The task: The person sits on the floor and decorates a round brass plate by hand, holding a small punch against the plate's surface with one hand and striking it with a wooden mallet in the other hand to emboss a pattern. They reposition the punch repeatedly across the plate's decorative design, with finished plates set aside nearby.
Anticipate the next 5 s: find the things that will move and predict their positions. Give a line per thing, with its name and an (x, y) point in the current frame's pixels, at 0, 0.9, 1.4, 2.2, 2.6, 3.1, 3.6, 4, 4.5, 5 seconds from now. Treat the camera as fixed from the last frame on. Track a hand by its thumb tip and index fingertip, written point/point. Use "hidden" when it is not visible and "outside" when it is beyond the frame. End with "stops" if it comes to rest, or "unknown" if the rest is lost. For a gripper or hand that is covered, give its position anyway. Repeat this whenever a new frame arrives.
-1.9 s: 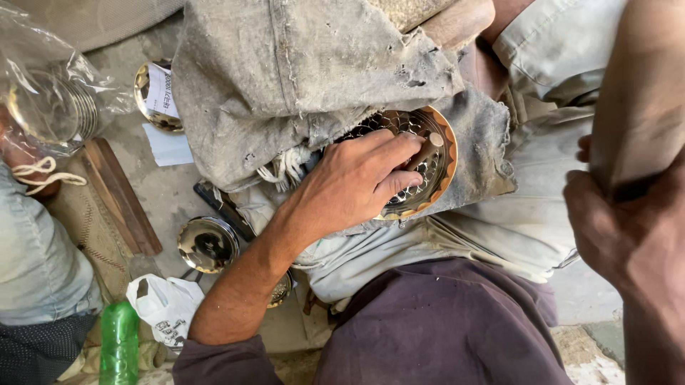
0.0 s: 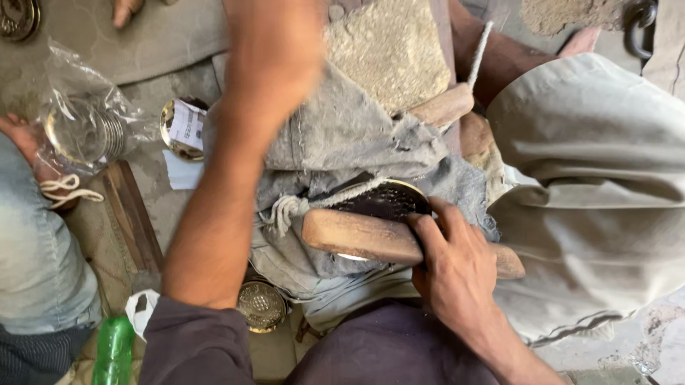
wooden mallet: (401, 243) (397, 242) (418, 229) (562, 199) (526, 195) (539, 190) (516, 200) (506, 220) (430, 167) (356, 178)
round patterned brass plate: (380, 217) (365, 216) (365, 235) (371, 223) stops
small metal punch with pale head: hidden hidden hidden (401, 208) (410, 206) (409, 208) (412, 211) (396, 226) (345, 237) (347, 230)
left hand: outside (461, 2)/outside outside (398, 233)/(391, 206) (401, 233)/(395, 207) (401, 236)/(396, 208) (398, 236)/(396, 211) (381, 237)/(379, 228) (367, 237)/(354, 242) (370, 235)/(352, 234)
right hand: (427, 263)/(414, 218) (425, 262)/(410, 212) (444, 244)/(433, 200) (521, 244)/(556, 214) (537, 202)/(554, 169) (558, 206)/(551, 177) (553, 214)/(559, 197) (559, 235)/(544, 200) (504, 180)/(453, 117) (411, 180)/(374, 143)

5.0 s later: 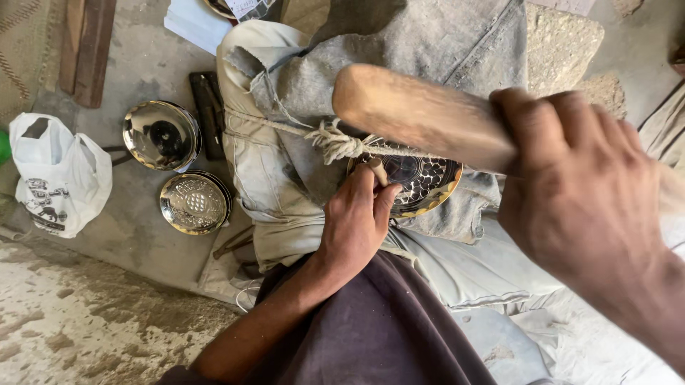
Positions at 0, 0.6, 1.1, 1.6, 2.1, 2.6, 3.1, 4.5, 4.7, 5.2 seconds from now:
wooden mallet: (455, 126) (486, 141) (450, 149) (478, 96) (443, 152) (451, 152) (433, 153) (474, 122) (463, 115) (451, 159)
left hand: (397, 186)/(382, 177) (391, 185)/(374, 175) (391, 187)/(372, 182) (389, 185)/(371, 166) (388, 183)/(372, 169) (388, 184)/(372, 180) stops
right hand: (506, 153)/(498, 106) (543, 146)/(532, 110) (505, 159)/(488, 107) (506, 157)/(479, 106) (495, 154)/(487, 102) (506, 153)/(493, 100) (497, 168)/(495, 119) (505, 177)/(507, 119) (519, 182)/(498, 126) (508, 177)/(502, 139)

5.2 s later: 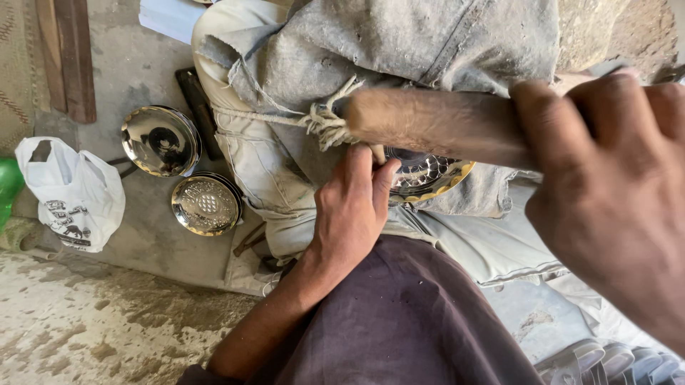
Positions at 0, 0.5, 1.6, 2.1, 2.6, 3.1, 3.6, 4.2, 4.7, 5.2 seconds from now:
wooden mallet: (471, 126) (474, 140) (493, 127) (533, 120) (584, 177) (621, 218) (603, 221) (571, 156) (513, 84) (503, 113)
small metal punch with dark head: hidden hidden hidden hidden hidden hidden (246, 190) (382, 144) (388, 136) (390, 142)
left hand: (399, 164)/(378, 159) (395, 164)/(379, 151) (407, 157)/(390, 135) (384, 153)/(371, 145) (269, 199)/(259, 198) (269, 178)/(256, 173) (253, 194)/(251, 178) (405, 160)/(388, 147) (409, 157)/(390, 138) (408, 160)/(390, 138)
right hand: (546, 140)/(535, 94) (556, 159)/(549, 108) (573, 131)/(570, 77) (579, 147)/(591, 111) (625, 215)/(631, 214) (576, 250)/(608, 238) (553, 252)/(581, 237) (575, 197)/(605, 155) (575, 125)/(597, 34) (574, 140)/(571, 80)

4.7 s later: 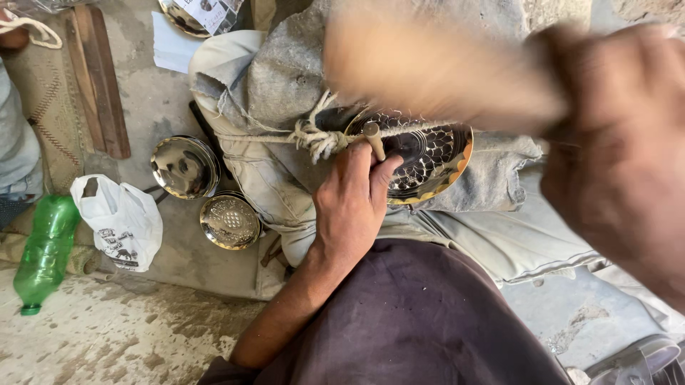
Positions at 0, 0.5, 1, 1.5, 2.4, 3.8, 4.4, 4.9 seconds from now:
wooden mallet: (476, 77) (481, 106) (480, 113) (490, 118) (483, 72) (476, 57) (462, 99) (470, 63)
small metal punch with dark head: (375, 141) (377, 147) (379, 145) (374, 153) (361, 145) (369, 141) stops
left hand: (399, 160)/(377, 143) (398, 163)/(376, 144) (398, 162)/(378, 145) (396, 166)/(373, 150) (385, 163)/(358, 157) (387, 165)/(365, 153) stops
right hand: (554, 110)/(549, 14) (563, 125)/(545, 62) (566, 127)/(555, 71) (562, 120)/(541, 60) (561, 112)/(554, 25) (543, 103)/(514, 33) (527, 103)/(514, 41) (527, 109)/(516, 52)

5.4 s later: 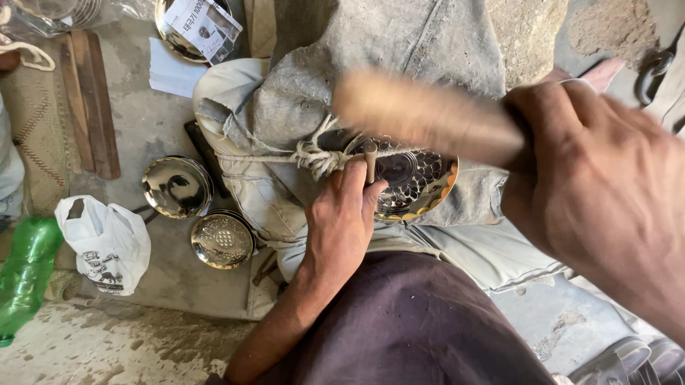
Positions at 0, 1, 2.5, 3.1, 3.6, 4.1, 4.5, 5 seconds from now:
wooden mallet: (460, 124) (474, 131) (421, 77) (446, 137) (508, 83) (491, 145) (440, 110) (452, 126)
small metal punch with dark head: (370, 163) (299, 188) (369, 171) (376, 173) (392, 164) (359, 174) (372, 167) (374, 169)
left hand: (384, 184)/(365, 164) (331, 206)/(311, 190) (396, 186)/(376, 181) (397, 186)/(375, 177) (408, 185)/(392, 171) (387, 182)/(371, 177) (396, 180)/(377, 173) (393, 178)/(375, 170)
right hand: (525, 159)/(518, 117) (451, 171)/(486, 143) (505, 128)/(474, 67) (511, 133)/(499, 98) (552, 138)/(574, 82) (568, 149)/(549, 117) (489, 111)/(489, 39) (514, 120)/(494, 84)

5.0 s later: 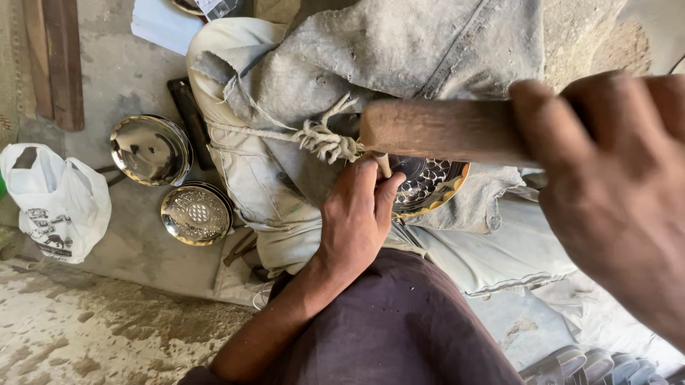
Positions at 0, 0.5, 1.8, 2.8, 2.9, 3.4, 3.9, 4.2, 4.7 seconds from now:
wooden mallet: (476, 132) (479, 128) (474, 141) (520, 117) (479, 126) (492, 135) (451, 174) (456, 148) (533, 133)
small metal punch with dark head: (383, 164) (384, 163) (388, 166) (385, 159) (386, 161) (386, 163) (325, 172) (319, 176) (378, 170)
left hand: (401, 176)/(384, 165) (400, 176)/(383, 164) (404, 174)/(389, 161) (401, 174)/(386, 160) (402, 173)/(385, 164) (400, 173)/(384, 162) (355, 190)/(337, 182) (353, 195)/(334, 178) (399, 184)/(381, 179)
right hand: (542, 136)/(531, 96) (557, 142)/(544, 86) (557, 134)/(548, 82) (554, 141)/(549, 83) (548, 140)/(564, 76) (549, 162)/(539, 115) (447, 202)/(471, 169) (456, 183)/(480, 153) (552, 202)/(578, 123)

